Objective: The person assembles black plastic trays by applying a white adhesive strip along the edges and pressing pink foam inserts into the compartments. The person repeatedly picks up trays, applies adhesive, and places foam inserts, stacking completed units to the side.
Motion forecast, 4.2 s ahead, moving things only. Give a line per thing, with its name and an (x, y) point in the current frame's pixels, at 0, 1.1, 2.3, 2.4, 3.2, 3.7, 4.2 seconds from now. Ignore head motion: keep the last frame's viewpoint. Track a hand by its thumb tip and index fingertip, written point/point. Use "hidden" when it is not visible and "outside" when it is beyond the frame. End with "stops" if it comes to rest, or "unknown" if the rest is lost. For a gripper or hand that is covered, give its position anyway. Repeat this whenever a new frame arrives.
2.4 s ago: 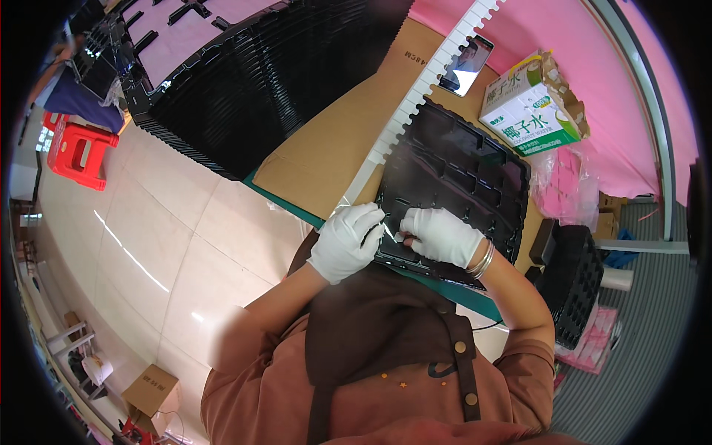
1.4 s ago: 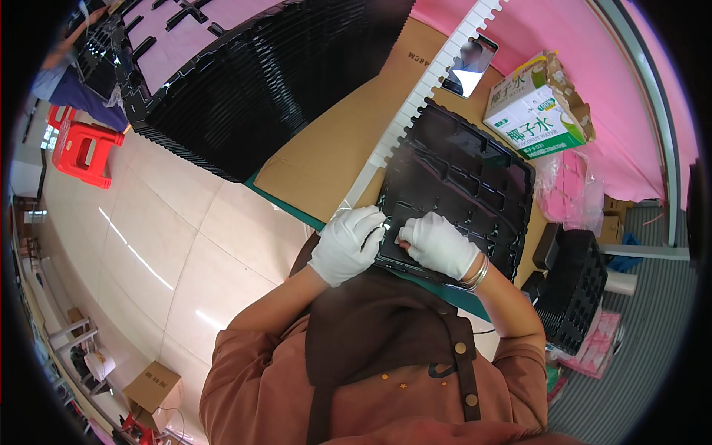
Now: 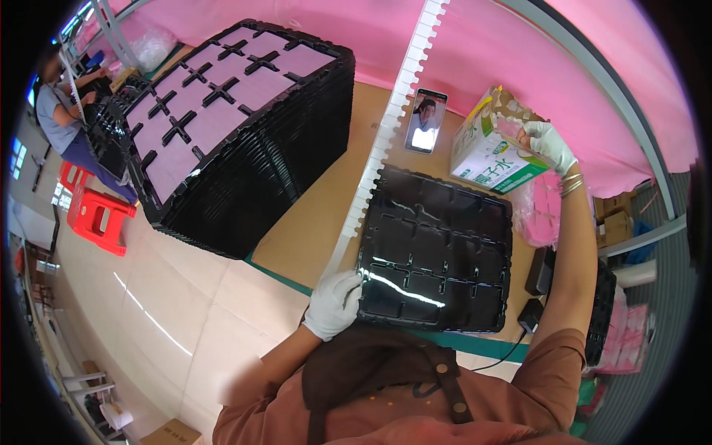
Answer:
long white notched adhesive strip: (386, 131) (385, 132) (390, 109) (393, 98) (393, 98) (395, 123) (377, 131)
left hand: (357, 289)/(359, 278) (357, 293)/(355, 283) (371, 277)/(375, 269) (414, 248)/(421, 237) (488, 161)/(482, 145) (376, 214)/(369, 222) (372, 234)/(373, 240)
right hand: (520, 141)/(520, 144) (523, 141)/(521, 134) (509, 149)/(510, 149) (509, 150)/(508, 151) (527, 140)/(519, 134) (411, 233)/(407, 224) (377, 253)/(379, 251)

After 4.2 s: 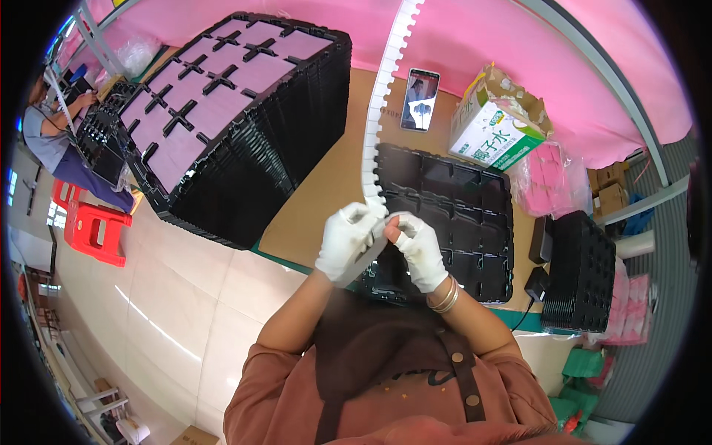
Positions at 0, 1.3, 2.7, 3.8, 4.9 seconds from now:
long white notched adhesive strip: (375, 111) (407, 141) stops
left hand: (378, 212)/(380, 218) (380, 230)/(379, 233) stops
right hand: (386, 230)/(387, 228) (398, 260)/(399, 257) (400, 275)/(400, 271) (397, 274)/(398, 269) (393, 269)/(397, 263)

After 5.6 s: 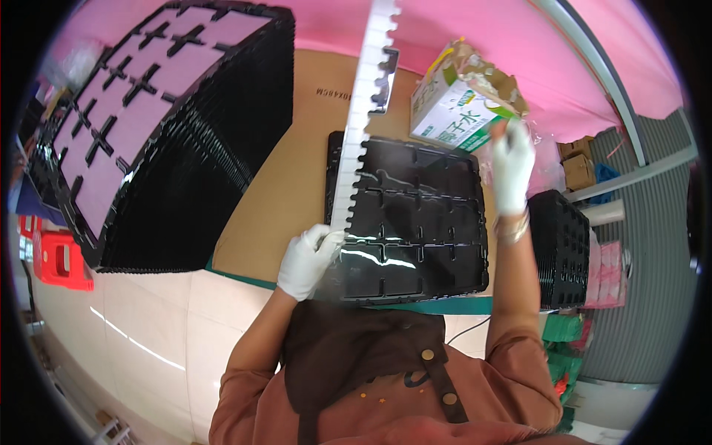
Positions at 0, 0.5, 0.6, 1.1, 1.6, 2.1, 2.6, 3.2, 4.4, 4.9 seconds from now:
long white notched adhesive strip: (357, 122) (352, 85) (348, 79) (339, 63) stops
pink foam insert sheet: hidden hidden hidden (516, 156) (536, 165) (484, 225) (417, 220) (410, 217) (415, 222) (417, 224)
left hand: (340, 235)/(337, 241) (330, 233)/(328, 238) (326, 232)/(326, 236) (243, 245)/(231, 232) (477, 205)/(470, 217) (443, 214)/(434, 202) (370, 216)/(353, 185) (363, 209)/(345, 185) (362, 257)/(348, 209) (348, 242)/(345, 208)
right hand: (498, 125)/(498, 132) (529, 137)/(527, 133) (515, 163)/(514, 160) (491, 180)/(493, 176) (557, 164)/(557, 157) (459, 272)/(456, 268) (471, 231)/(477, 229) (464, 218)/(471, 221) (467, 229)/(475, 213) (489, 216)/(493, 206)

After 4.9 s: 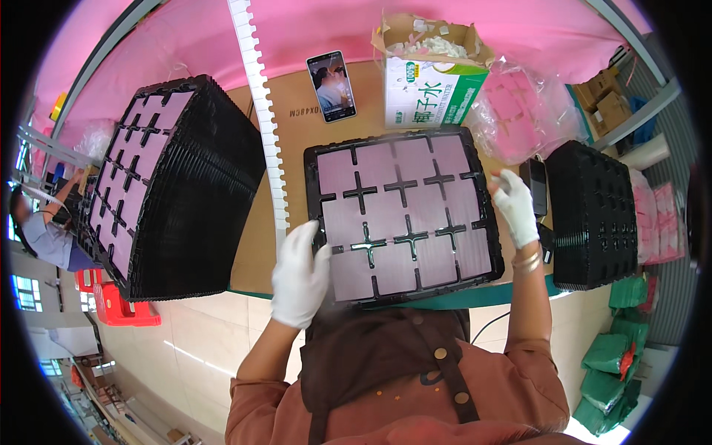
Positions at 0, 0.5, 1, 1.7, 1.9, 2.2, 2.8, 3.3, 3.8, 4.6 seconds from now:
long white notched adhesive strip: (269, 136) (269, 136) (269, 136) (269, 136) (269, 136) (269, 136) (269, 136) (285, 109) (271, 116) (275, 131)
black plastic tray: (403, 216) (403, 216) (403, 216) (408, 218) (393, 207) (107, 171) (131, 167) (129, 176) (123, 183) (123, 183)
pink foam insert sheet: (404, 216) (404, 216) (404, 216) (408, 218) (393, 208) (107, 171) (130, 167) (129, 176) (123, 183) (123, 183)
left hand: (326, 251)/(311, 222) (367, 205)/(345, 168) (335, 294)/(327, 268) (334, 268)/(319, 257) (314, 298)/(286, 280) (101, 306)/(89, 286) (116, 252)/(115, 244) (112, 263)/(113, 248) (117, 262)/(96, 254) (323, 223)/(323, 222)
right hand: (490, 186)/(494, 173) (460, 134)/(459, 136) (499, 226)/(507, 226) (516, 225)/(512, 226) (561, 247)/(536, 225) (453, 207)/(446, 200) (295, 197)/(296, 192) (309, 210)/(302, 205) (325, 223)/(321, 215) (328, 242)/(328, 235)

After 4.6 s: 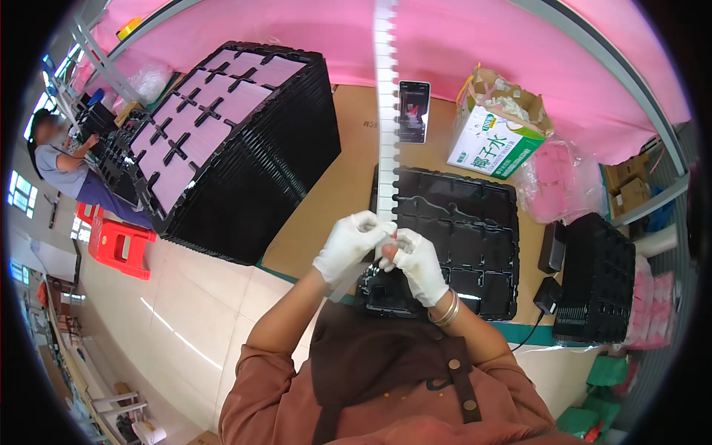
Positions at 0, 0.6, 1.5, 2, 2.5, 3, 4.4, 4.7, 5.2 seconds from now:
long white notched adhesive strip: (388, 133) (326, 120) (339, 114) (350, 116) (334, 122) (332, 144) (357, 118) (357, 110) (356, 108)
small white adhesive tab: hidden hidden hidden hidden (396, 244) (398, 272) (389, 281) stops
left hand: (389, 227)/(385, 227) (355, 203)/(356, 214) (353, 211)/(355, 218) (375, 210)/(377, 221) (353, 203)/(357, 211) (349, 209)/(352, 212) (346, 222)/(348, 225) stops
right hand: (383, 247)/(382, 241) (400, 223)/(406, 218) (396, 195)/(404, 182) (381, 230)/(382, 228) (401, 249)/(407, 243) (406, 275)/(410, 268) (411, 158)/(436, 133) (405, 157)/(429, 132) (414, 150)/(434, 135)

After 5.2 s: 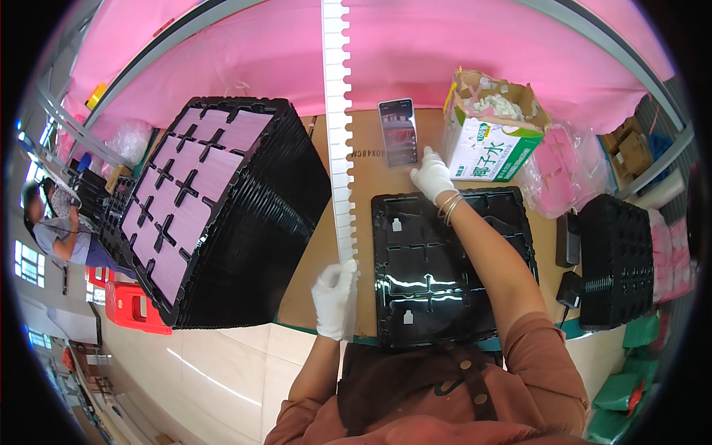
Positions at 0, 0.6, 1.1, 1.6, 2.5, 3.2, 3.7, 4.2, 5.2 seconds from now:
right hand: (409, 170)/(425, 149) (404, 166)/(416, 156) (402, 158)/(417, 151) (401, 155)/(415, 156) (394, 151)/(416, 156) (404, 163)/(415, 156) unknown

